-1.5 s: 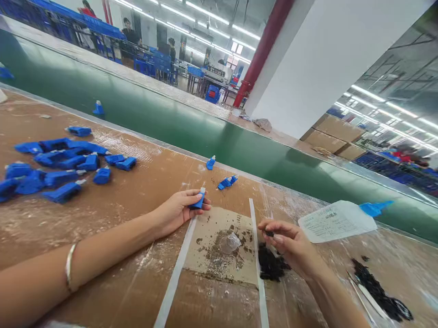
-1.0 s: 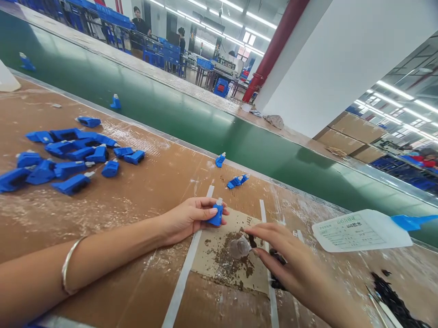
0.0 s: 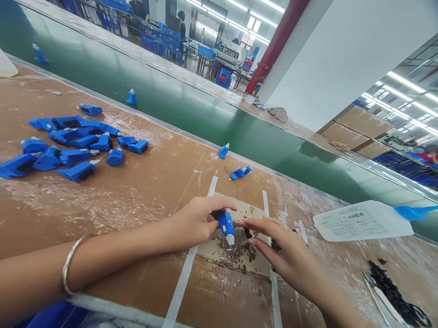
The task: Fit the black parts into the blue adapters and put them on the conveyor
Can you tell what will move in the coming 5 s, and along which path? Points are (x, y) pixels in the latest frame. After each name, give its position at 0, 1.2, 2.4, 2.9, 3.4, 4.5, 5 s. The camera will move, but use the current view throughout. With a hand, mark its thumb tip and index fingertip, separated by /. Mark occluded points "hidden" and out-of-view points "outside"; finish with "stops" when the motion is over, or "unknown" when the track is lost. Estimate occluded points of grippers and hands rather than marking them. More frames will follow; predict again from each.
blue adapter with white tip: (227, 225) (228, 238) hidden hidden (149, 148) stops
blue adapter with white tip: (131, 98) (131, 98) (166, 109) (177, 115) (224, 203) (225, 211) (244, 243)
small black plastic part: hidden hidden hidden hidden hidden (245, 234) (260, 234)
left hand: (217, 219)/(236, 215) (222, 230)/(235, 210) (181, 120)/(171, 111) (187, 113)/(182, 112) (230, 199)/(226, 191) (232, 213)/(232, 202) (252, 244)/(245, 215)
right hand: (254, 237)/(243, 223) (231, 259)/(232, 227) (297, 237)/(277, 229) (301, 241)/(275, 230) (281, 233)/(271, 230) (251, 236)/(237, 228) (267, 238)/(261, 221)

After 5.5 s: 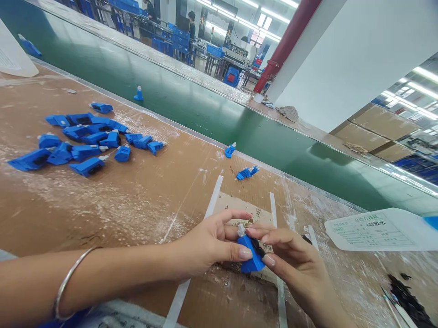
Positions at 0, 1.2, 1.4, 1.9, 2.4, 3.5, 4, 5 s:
blue adapter with white tip: (249, 253) (133, 151) stops
blue adapter with white tip: (230, 150) (230, 150) (227, 147) (225, 146) (223, 179) (231, 191) (261, 239) (269, 236)
small black plastic part: hidden hidden hidden hidden hidden (251, 238) (277, 233) hidden
left hand: (260, 255)/(252, 218) (219, 157)/(218, 148) (232, 149)/(227, 144) (228, 142)/(228, 145) (225, 171)/(228, 175) (237, 186)/(236, 184) (264, 238)/(259, 215) (261, 228)/(253, 211)
right hand: (262, 255)/(262, 248) (312, 238)/(301, 236) (305, 230)/(295, 229) (293, 240)/(272, 235) (287, 229)/(280, 224) (262, 242)/(247, 229) (284, 238)/(283, 229) (246, 271)/(257, 229)

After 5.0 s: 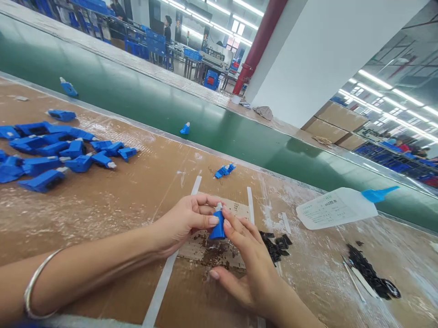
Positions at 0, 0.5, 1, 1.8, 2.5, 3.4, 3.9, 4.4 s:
blue adapter with white tip: (218, 225) (179, 175) (138, 161) stops
blue adapter with white tip: (185, 129) (185, 129) (199, 132) (202, 149) (192, 164) (197, 190) (195, 190) (195, 193)
small black plastic part: hidden hidden hidden hidden hidden (257, 215) (228, 232) (224, 232)
left hand: (227, 221)/(225, 206) (172, 182)/(175, 182) (201, 139)/(196, 131) (199, 152)/(196, 153) (190, 167)/(189, 167) (203, 194)/(203, 195) (204, 195)/(205, 195) (207, 197)/(207, 197)
right hand: (218, 263)/(224, 222) (267, 221)/(252, 215) (270, 232)/(259, 231) (272, 215)/(263, 213) (270, 216)/(266, 218) (261, 219)/(251, 209) (236, 231)/(220, 223) (233, 232)/(216, 224)

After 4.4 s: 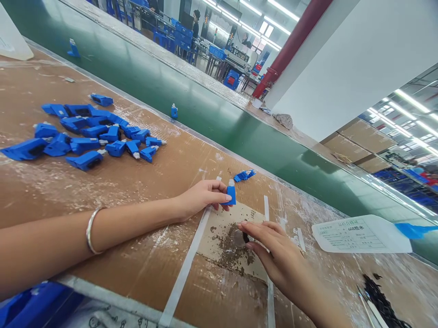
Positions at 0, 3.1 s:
white glue bottle with blue nozzle: (361, 234) (288, 211)
right hand: (254, 238)/(239, 227) (305, 220)/(287, 209)

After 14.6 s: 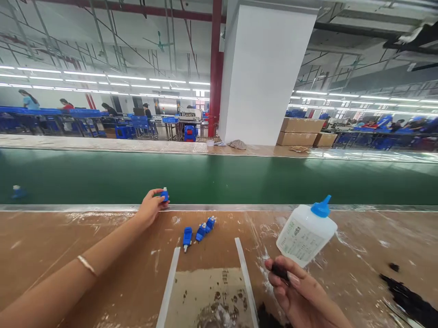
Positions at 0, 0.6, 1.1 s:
blue adapter with white tip: (163, 196) (160, 301) outside
left hand: (166, 195)/(167, 191) (162, 300)/(177, 277) outside/(178, 302)

